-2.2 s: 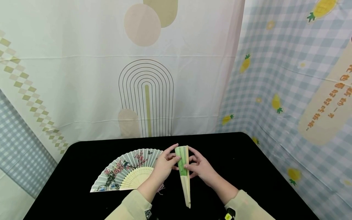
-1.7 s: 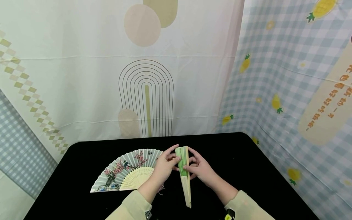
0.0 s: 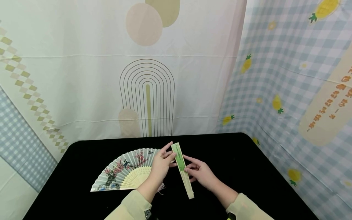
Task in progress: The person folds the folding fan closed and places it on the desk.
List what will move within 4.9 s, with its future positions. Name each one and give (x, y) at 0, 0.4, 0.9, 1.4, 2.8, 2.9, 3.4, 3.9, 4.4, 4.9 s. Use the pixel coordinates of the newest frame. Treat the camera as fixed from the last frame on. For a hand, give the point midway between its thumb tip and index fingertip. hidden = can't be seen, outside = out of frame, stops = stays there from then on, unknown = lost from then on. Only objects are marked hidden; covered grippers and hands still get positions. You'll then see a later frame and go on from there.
green bamboo folding fan: (183, 170) (182, 169) (182, 168) (184, 168) (192, 171) (192, 171) (192, 171) stops
left hand: (176, 147) (173, 146) (172, 145) (175, 145) (184, 154) (184, 155) (184, 157) stops
right hand: (185, 162) (186, 166) (188, 172) (189, 171) (197, 173) (197, 174) stops

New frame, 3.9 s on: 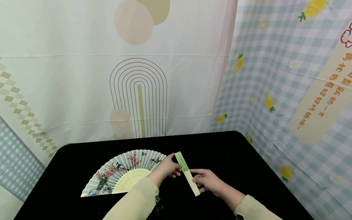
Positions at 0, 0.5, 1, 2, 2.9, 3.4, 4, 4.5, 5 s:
left hand: (179, 159) (178, 159) (179, 159) (179, 159) (178, 159) (176, 161) (168, 161) (159, 162) (147, 163)
right hand: (192, 175) (192, 175) (190, 177) (191, 177) (192, 173) (191, 168) (186, 163) (180, 162) (171, 162)

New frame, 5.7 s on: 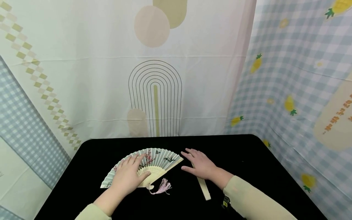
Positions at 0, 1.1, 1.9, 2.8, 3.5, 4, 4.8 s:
left hand: (149, 162) (129, 168) (113, 173) unknown
right hand: (183, 160) (180, 158) (178, 158) (178, 157) (179, 157) (179, 157) (177, 153)

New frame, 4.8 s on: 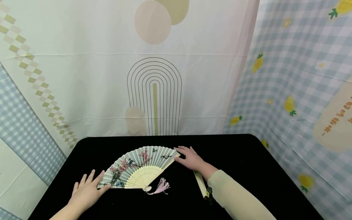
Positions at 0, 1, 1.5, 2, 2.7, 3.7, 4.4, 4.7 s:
floral folding fan with pink tassel: (140, 167) (140, 166) (140, 166) (140, 166) (141, 167) (144, 167) (147, 164) (149, 162)
right hand: (176, 153) (175, 150) (174, 150) (174, 149) (175, 149) (178, 149) (182, 146) (185, 145)

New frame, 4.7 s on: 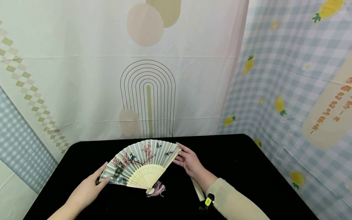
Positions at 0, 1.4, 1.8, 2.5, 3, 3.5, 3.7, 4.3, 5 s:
floral folding fan with pink tassel: (143, 164) (155, 161) (154, 161) (155, 161) (155, 161) (156, 162) stops
left hand: (111, 169) (122, 163) (122, 161) (123, 157) (124, 156) (126, 155) (127, 155) (129, 155) (131, 155)
right hand: (179, 146) (192, 146) (193, 147) (192, 147) (192, 147) stops

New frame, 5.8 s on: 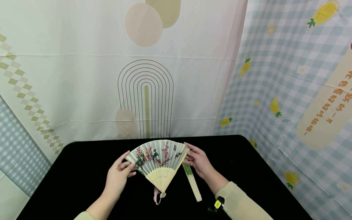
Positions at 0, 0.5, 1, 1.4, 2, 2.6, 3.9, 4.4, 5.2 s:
left hand: (133, 157) (134, 157) (136, 156) (137, 156) (140, 156) (142, 157) (145, 158) stops
right hand: (187, 146) (187, 146) (186, 145) (185, 145) (184, 145) (184, 146) (181, 149) (178, 153) (177, 154)

